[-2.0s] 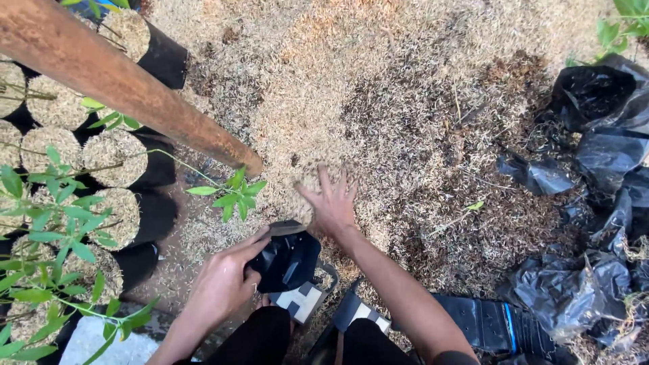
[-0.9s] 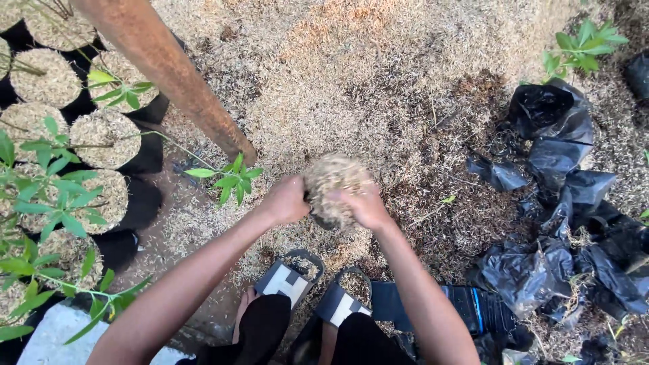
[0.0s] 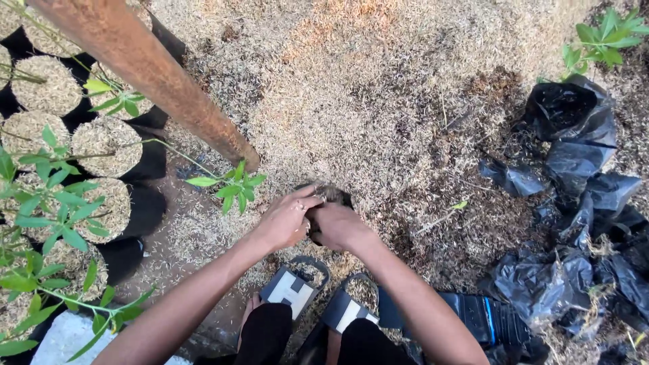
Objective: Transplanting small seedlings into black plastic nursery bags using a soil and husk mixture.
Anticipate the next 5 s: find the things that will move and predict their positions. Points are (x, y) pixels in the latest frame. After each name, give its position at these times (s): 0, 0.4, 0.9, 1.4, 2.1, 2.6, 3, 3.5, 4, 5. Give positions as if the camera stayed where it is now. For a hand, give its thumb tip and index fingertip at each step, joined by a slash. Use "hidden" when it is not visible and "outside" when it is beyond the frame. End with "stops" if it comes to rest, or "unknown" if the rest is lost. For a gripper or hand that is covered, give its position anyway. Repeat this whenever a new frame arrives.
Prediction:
black plastic nursery bag: (327, 211) (319, 205) (322, 206) (321, 211) (321, 209) (327, 197) (337, 206) (332, 202) (331, 206) (337, 204)
leafy green seedling: (596, 49) (596, 49) (596, 49) (596, 49) (596, 49) (596, 49) (596, 49) (596, 49) (596, 49) (606, 59)
left hand: (293, 219)/(319, 198) (296, 216)/(312, 196) (291, 202)/(309, 190) (298, 208)/(315, 185) (292, 202)/(315, 183) (293, 202)/(313, 188) (303, 219)/(324, 201) (298, 215)/(323, 197) (301, 212)/(326, 190) (317, 219)/(328, 200)
right hand: (324, 219)/(322, 198) (323, 136)/(325, 100) (335, 172)/(328, 151) (317, 192)/(317, 195) (331, 217)/(329, 198) (318, 212)/(311, 209) (325, 220)/(329, 218) (322, 213)/(325, 215) (332, 213)/(335, 212) (532, 107)/(550, 124)

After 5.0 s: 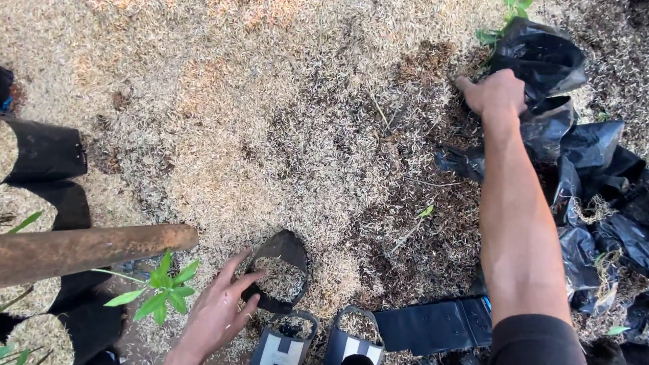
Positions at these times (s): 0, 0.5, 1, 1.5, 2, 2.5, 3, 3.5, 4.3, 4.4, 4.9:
black plastic nursery bag: (278, 271) (275, 270) (273, 274) (272, 272) (273, 274) (271, 279) (271, 283) (274, 285) (280, 277) (279, 276) (278, 287)
leafy green seedling: (510, 18) (479, 26) (455, 61) (425, 91) (443, 119) (461, 177) (378, 247) (364, 286) (404, 309) (401, 328) (402, 328)
left hand: (258, 300)/(267, 270) (259, 303)/(265, 275) (258, 304)/(264, 277) (255, 301)/(263, 274) (256, 301)/(263, 274) (255, 299)/(258, 277) (233, 287)/(250, 264) (259, 293)/(274, 262) (268, 276)/(261, 272) (261, 280)/(257, 271) (295, 280)/(279, 264)
right hand: (459, 81)/(486, 92) (465, 53)/(462, 56) (447, 88)/(439, 95) (397, 159)/(402, 159) (389, 177)/(392, 176) (355, 220)/(357, 215) (276, 282)/(282, 279) (273, 301)/(267, 288) (285, 303)/(287, 292) (286, 303)/(286, 291) (291, 310)/(291, 298)

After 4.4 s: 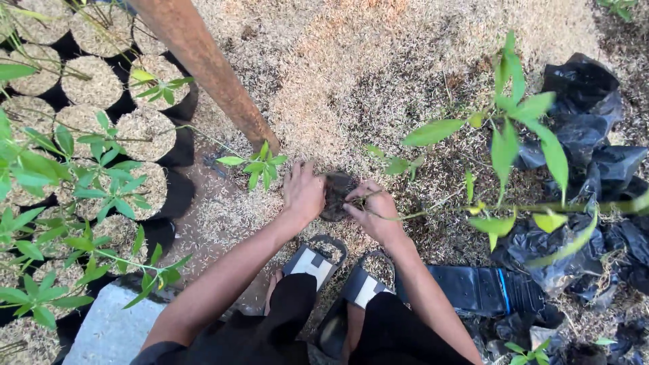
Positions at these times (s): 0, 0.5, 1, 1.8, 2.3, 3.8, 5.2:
black plastic nursery bag: (337, 197) (340, 199) (345, 196) (336, 188) hidden (350, 194) (356, 172)
leafy green seedling: (477, 193) (479, 191) (484, 195) (464, 136) (314, 152) (231, 135) (250, 224)
left hand: (321, 195)/(319, 188) (358, 194)/(344, 182) (340, 194)/(335, 193) (326, 190)/(331, 180) (338, 211)/(345, 188) (337, 203)/(334, 197) (329, 212)/(332, 205)
right hand: (345, 210)/(349, 200) (349, 217)/(351, 207) (350, 215)/(353, 205) (340, 190)/(343, 186) (340, 207)/(342, 206) (345, 202)/(345, 193) (419, 99)/(437, 75)

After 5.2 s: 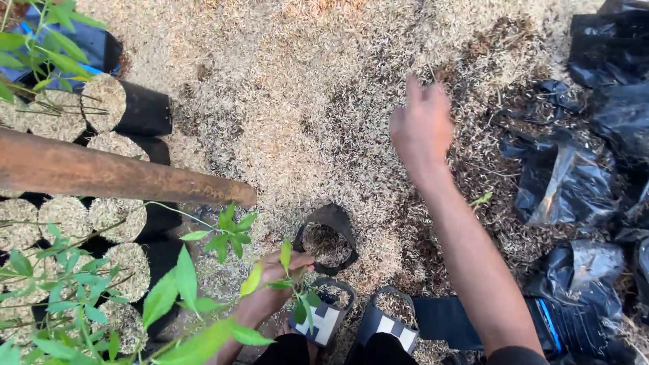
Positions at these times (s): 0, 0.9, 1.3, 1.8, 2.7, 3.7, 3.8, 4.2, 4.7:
leafy green seedling: (218, 309) (220, 304) (217, 309) (220, 311) (222, 311) (200, 314) (195, 311) (200, 337) (236, 354)
left hand: (310, 272)/(313, 262) (299, 276)/(303, 257) (292, 267)/(304, 262) (309, 272)/(313, 259) (305, 271)/(306, 260) (299, 272)/(305, 263) (303, 272)/(305, 262) (302, 272)/(305, 262) (305, 283)/(312, 269)
right hand: (399, 114)/(416, 81) (286, 168)/(292, 137) (293, 124)/(291, 125) (278, 130)/(294, 90) (257, 189)/(253, 136) (280, 163)/(248, 160) (280, 164)/(251, 156) (301, 140)/(312, 114) (293, 249)/(304, 206)

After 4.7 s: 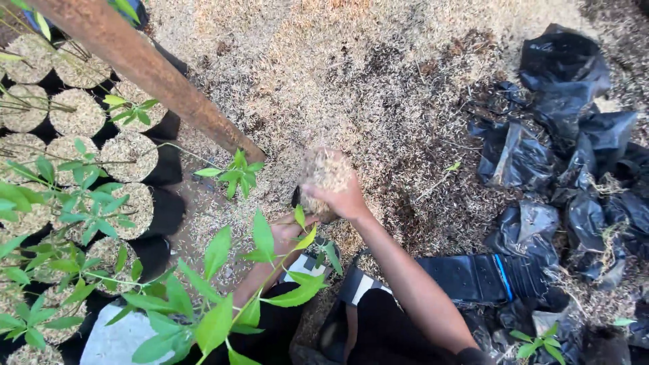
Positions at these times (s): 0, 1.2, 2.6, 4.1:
black plastic nursery bag: (314, 203) (319, 190) (329, 199) (335, 202)
leafy green seedling: (243, 289) (203, 196) (309, 126) (290, 130)
left hand: (310, 230)/(317, 218) (307, 208)/(305, 199) (323, 196)/(321, 191) (318, 203)/(316, 183)
right hand: (308, 187)/(317, 155) (318, 183)/(324, 184) (355, 170)/(357, 168) (342, 186)/(343, 182)

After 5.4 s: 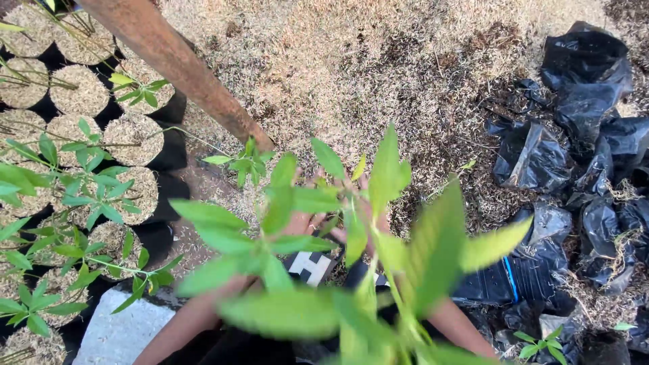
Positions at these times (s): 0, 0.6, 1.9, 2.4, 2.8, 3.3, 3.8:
black plastic nursery bag: (331, 208) hidden (318, 207) (325, 205) (322, 194) (328, 180) (327, 202)
leafy green seedling: (350, 243) (350, 243) (350, 243) (350, 243) (350, 243) (263, 113) (302, 134)
left hand: (314, 221)/(314, 195) (310, 199)/(311, 185) (308, 206)/(305, 208) (305, 188)/(304, 184) (320, 165)/(310, 157) (321, 165)/(311, 152) (311, 204)/(306, 204)
right hand: (342, 215)/(351, 185) (344, 232)/(348, 209) (319, 229)/(324, 210) (330, 218)/(341, 196) (337, 219)/(341, 194) (340, 175)/(354, 163) (325, 204)/(349, 172)

